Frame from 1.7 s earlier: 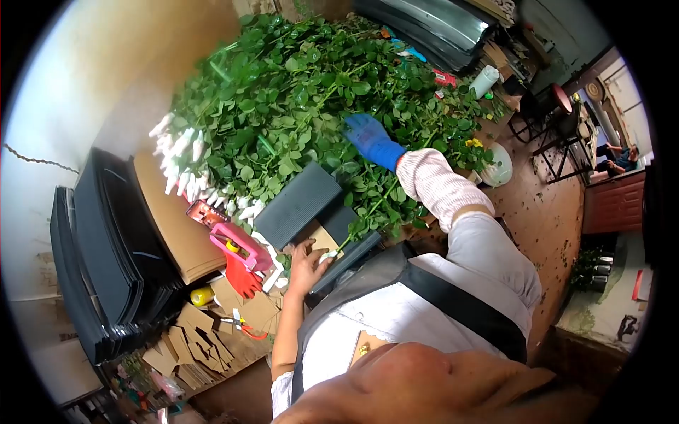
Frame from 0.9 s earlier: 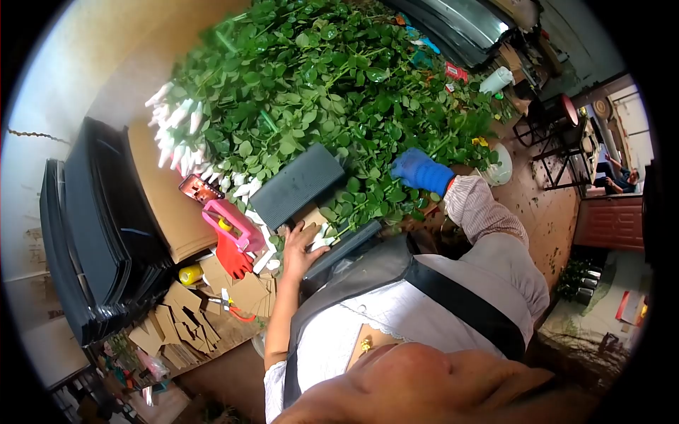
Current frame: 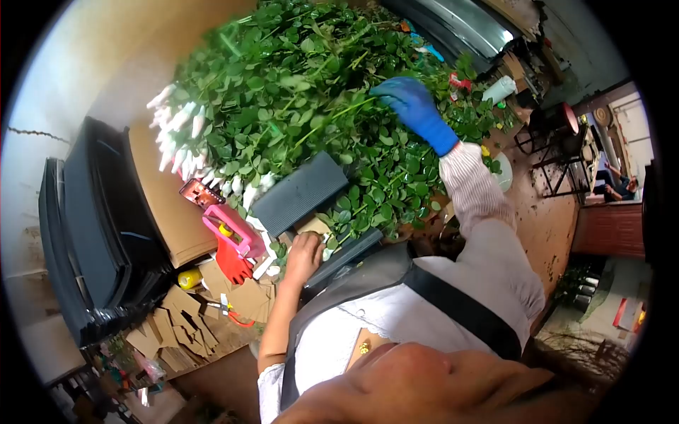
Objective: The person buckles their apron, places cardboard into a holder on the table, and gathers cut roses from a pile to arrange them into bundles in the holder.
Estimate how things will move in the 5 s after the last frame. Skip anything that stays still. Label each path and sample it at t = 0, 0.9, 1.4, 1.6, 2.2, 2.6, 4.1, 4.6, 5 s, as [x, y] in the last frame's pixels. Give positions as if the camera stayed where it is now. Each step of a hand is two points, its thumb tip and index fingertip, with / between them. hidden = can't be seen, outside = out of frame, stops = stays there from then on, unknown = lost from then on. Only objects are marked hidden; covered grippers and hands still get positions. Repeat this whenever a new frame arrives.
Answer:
long-stemmed rose: [324, 124] [365, 206] [365, 206] hidden hidden hidden hidden hidden hidden
long-stemmed rose: hidden hidden [339, 110] [372, 128] [359, 196] [358, 195] hidden hidden hidden
bunch of leafy roses: hidden hidden hidden hidden hidden [250, 76] [244, 71] [283, 105] [273, 95]
left hand: [322, 244]/[319, 239] [319, 244]/[307, 230] [311, 238]/[309, 230] [312, 236]/[310, 229] [313, 237]/[298, 225] stops
right hand: [383, 97]/[376, 89] [376, 150]/[370, 140] [389, 102]/[383, 95] [424, 115]/[419, 105] [395, 176]/[386, 171] [326, 126]/[320, 117] [258, 45]/[245, 38] [325, 82]/[310, 77] [305, 71]/[285, 55]

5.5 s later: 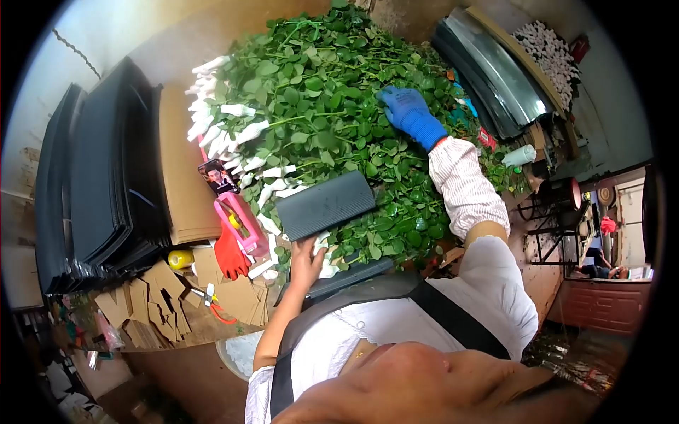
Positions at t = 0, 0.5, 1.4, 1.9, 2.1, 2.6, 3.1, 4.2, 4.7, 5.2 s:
long-stemmed rose: hidden [306, 106] [368, 209] [358, 231] [355, 229] stops
white mesh bud sleeve: hidden [223, 107] [291, 254] [314, 240] [314, 240] [311, 243] [299, 244] hidden hidden hidden
white mesh bud sleeve: hidden hidden hidden hidden hidden [319, 261] [319, 261] [319, 260] [288, 263] [305, 300]
left hand: [323, 249]/[315, 234] [324, 249]/[317, 234] [319, 252]/[313, 238] [324, 248]/[319, 238] [321, 247]/[311, 239] [302, 248]/[303, 255] [303, 239]/[301, 246] [318, 267]/[308, 264] [277, 269]/[282, 275] [320, 276]/[312, 276]
right hand: [385, 105]/[378, 94] [334, 106]/[322, 98] [400, 189]/[385, 186] [348, 246]/[344, 233] [337, 235]/[337, 223] [340, 234]/[343, 222] [337, 235]/[343, 225] [337, 259]/[341, 250] [339, 255]/[340, 250] [343, 262]/[345, 262]

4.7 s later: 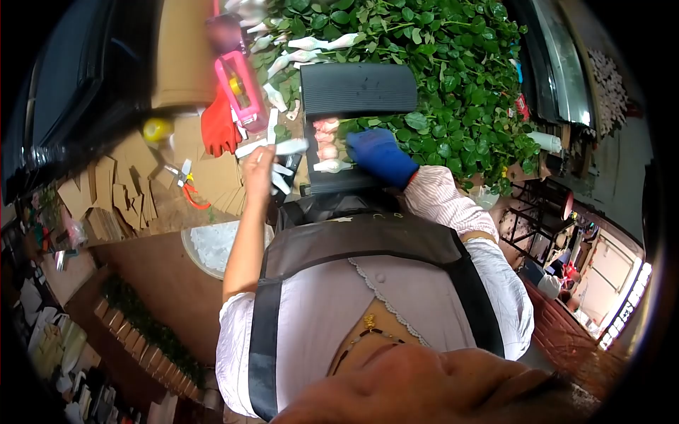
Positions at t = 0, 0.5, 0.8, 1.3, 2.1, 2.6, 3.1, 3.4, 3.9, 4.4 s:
white mesh bud sleeve: [290, 146] [299, 194] [274, 206] hidden hidden hidden hidden hidden hidden hidden
white mesh bud sleeve: [331, 165] [327, 166] [285, 169] hidden hidden hidden hidden hidden hidden hidden
left hand: [274, 151]/[278, 159] [324, 169]/[314, 167] [275, 169]/[277, 176] [326, 164]/[301, 135] [334, 157]/[319, 130] [333, 145]/[325, 137] [331, 141]/[317, 117] [329, 134]/[319, 121] [329, 136]/[320, 126] [330, 136]/[317, 128]
right hand: [350, 152]/[353, 146] [352, 161]/[354, 162] [351, 160]/[355, 159] [348, 162]/[351, 160] [344, 145]/[339, 136] [340, 139]/[345, 128] [339, 134]/[345, 127] [342, 132]/[348, 124] [332, 128]/[335, 123] [420, 90]/[414, 78]

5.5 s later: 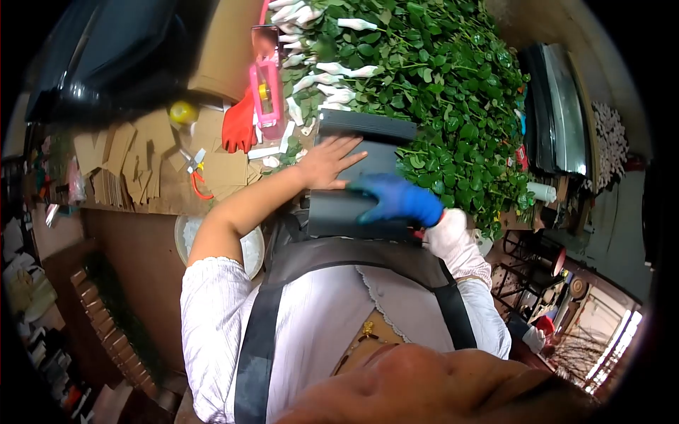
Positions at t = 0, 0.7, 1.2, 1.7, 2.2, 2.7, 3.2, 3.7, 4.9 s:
black corrugated wrapping sheet: [361, 170] [376, 144] [368, 165] [360, 171] [356, 159] stops
brown cardboard square: [228, 173] [227, 183] [298, 149] [339, 162] [348, 153] stops
bunch of leafy roses: hidden hidden hidden hidden hidden outside outside [423, 15] [402, 66]
left hand: [349, 184]/[365, 152] [361, 169]/[368, 146] [351, 187]/[360, 157] [320, 162]/[327, 150] [341, 172]/[340, 169] [342, 171]/[342, 168] [331, 170]/[341, 165] [341, 170]/[342, 167] [340, 171]/[342, 168]
right hand: [364, 214]/[352, 188] [234, 174]/[223, 151] [320, 153]/[321, 151] [349, 165]/[356, 169] [444, 59]/[453, 42] [440, 113]/[441, 115] outside [445, 23]/[432, 5] [472, 77]/[468, 57]

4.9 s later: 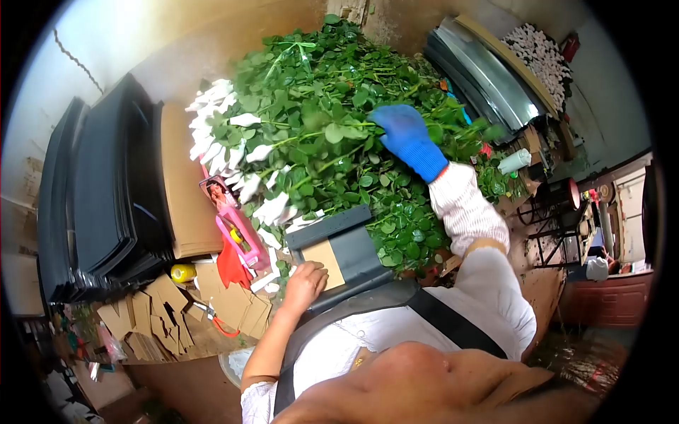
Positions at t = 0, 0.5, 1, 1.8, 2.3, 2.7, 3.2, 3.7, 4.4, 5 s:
long-stemmed rose: [334, 129] [373, 239] [390, 253] [390, 263] hidden hidden hidden hidden hidden hidden
long-stemmed rose: hidden hidden hidden [379, 242] [385, 254] [385, 254] [385, 254] [385, 254] hidden hidden
long-stemmed rose: hidden hidden hidden [374, 183] [382, 191] [480, 129] [501, 109] hidden hidden hidden
long-stemmed rose: [302, 119] [302, 119] [302, 119] [302, 119] [302, 119] [302, 119] [302, 119] [315, 136] [381, 238] [382, 250]
left hand: [325, 276]/[325, 272] [327, 287]/[315, 261] [332, 292]/[330, 277] [333, 289]/[312, 249] [332, 284]/[331, 269] [328, 278]/[328, 270] [329, 277]/[329, 268] [330, 277]/[330, 269] [330, 275]/[318, 249] [324, 263]/[321, 256]
right hand: [384, 131]/[370, 116] [424, 221]/[404, 211] [436, 239]/[429, 232] [419, 234]/[401, 231] [399, 193]/[392, 183] [486, 156]/[488, 149] [524, 127]/[525, 110] [347, 138]/[346, 130] [419, 234]/[411, 226] [361, 177]/[359, 170]

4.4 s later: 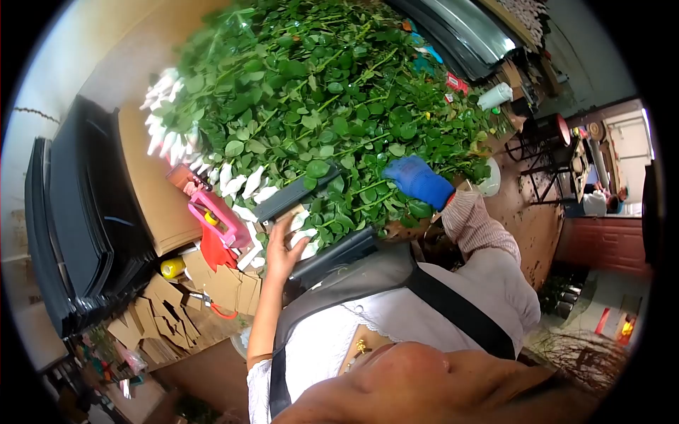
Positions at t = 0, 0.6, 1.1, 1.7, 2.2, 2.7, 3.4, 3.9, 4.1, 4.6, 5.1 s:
long-stemmed rose: hidden hidden [256, 99] [349, 192] [339, 189] hidden hidden hidden hidden hidden hidden
long-stemmed rose: hidden hidden hidden hidden hidden [230, 115] [345, 185] [331, 187] stops
white mesh bud sleeve: hidden hidden hidden hidden hidden [174, 177] [287, 218] [285, 211] [286, 212] [272, 227] [262, 248]
left hand: [308, 240]/[290, 216] [299, 228]/[294, 222] [300, 229]/[298, 222] [301, 229]/[278, 214] [299, 229]/[292, 209] [299, 228]/[289, 211] [295, 224]/[290, 220] [292, 219]/[280, 214] [280, 220]/[278, 219] [279, 222]/[279, 228] [268, 239]/[267, 243]
right hand: [396, 182]/[387, 174] [325, 132]/[323, 125] [306, 89]/[296, 86] [403, 166]/[397, 164] [286, 86]/[277, 80] [269, 72]/[257, 72] [394, 157]/[383, 150] [309, 208]/[306, 197] [309, 207]/[307, 195] [307, 210]/[306, 198] [307, 217]/[307, 200]

